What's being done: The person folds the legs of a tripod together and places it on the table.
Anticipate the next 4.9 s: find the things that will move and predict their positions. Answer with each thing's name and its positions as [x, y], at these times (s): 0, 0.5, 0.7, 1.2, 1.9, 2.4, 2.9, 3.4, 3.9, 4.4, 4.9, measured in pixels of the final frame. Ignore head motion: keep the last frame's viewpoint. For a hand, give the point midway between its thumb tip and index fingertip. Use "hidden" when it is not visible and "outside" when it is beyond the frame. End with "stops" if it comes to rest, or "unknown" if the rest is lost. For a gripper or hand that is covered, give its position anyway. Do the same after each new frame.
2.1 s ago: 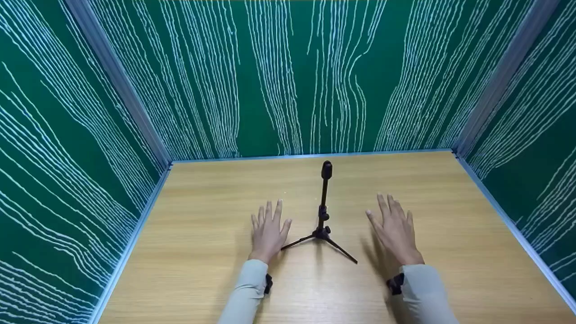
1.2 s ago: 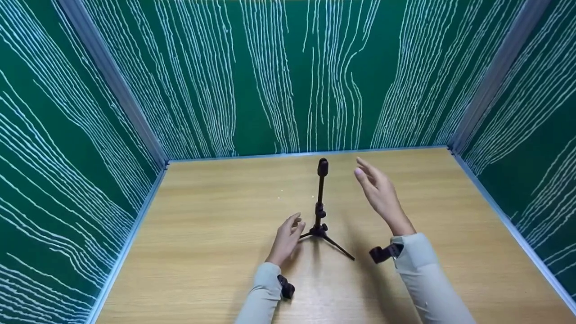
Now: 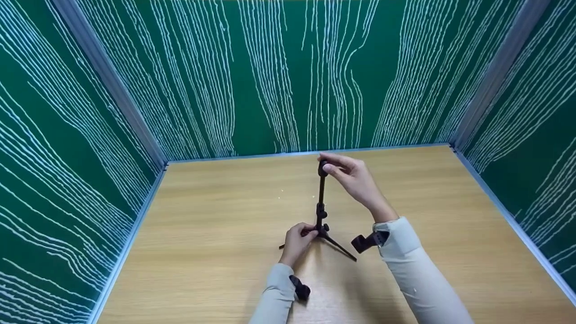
right hand: [333, 159] [332, 160] [331, 160] [331, 161] [333, 164] [331, 166] [332, 167] [331, 168] [330, 176] stops

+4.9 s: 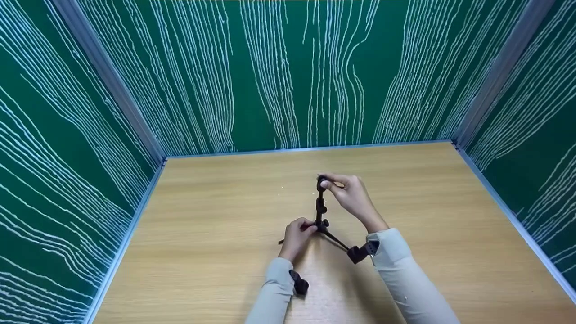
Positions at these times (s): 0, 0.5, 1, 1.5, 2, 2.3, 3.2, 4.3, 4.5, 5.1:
right hand: [331, 177] [331, 180] [330, 185] [330, 188] stops

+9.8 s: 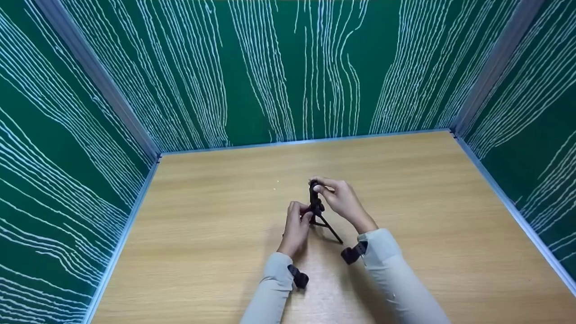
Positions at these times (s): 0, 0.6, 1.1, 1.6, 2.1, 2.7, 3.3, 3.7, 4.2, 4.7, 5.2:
right hand: [323, 182] [324, 181] [323, 181] [322, 181] [322, 181] [321, 180] [321, 180] [322, 179] [326, 181] [336, 195] [335, 213]

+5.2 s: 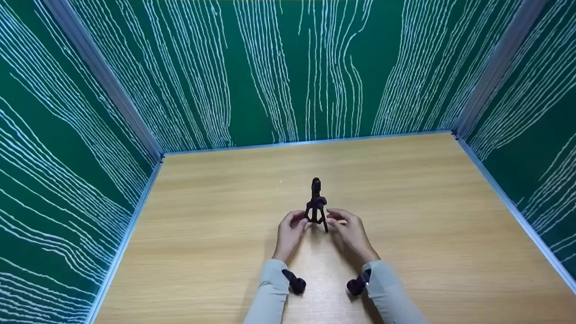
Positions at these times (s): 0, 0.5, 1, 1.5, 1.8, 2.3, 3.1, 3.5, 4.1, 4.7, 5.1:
right hand: [338, 213] [336, 221] [335, 223] [335, 223] [335, 224] [334, 223] [332, 222] [332, 222] stops

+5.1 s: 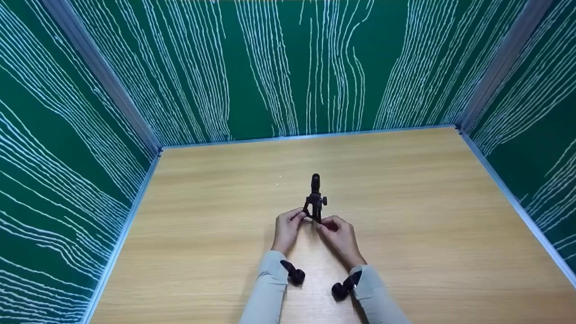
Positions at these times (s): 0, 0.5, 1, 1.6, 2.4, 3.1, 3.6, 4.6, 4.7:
left hand: [318, 209] [318, 209] [319, 208] [321, 207] [323, 207] [317, 206] [318, 214] [328, 221] [328, 221]
right hand: [331, 223] [330, 224] [328, 226] [327, 227] [327, 228] [335, 219] [344, 211] stops

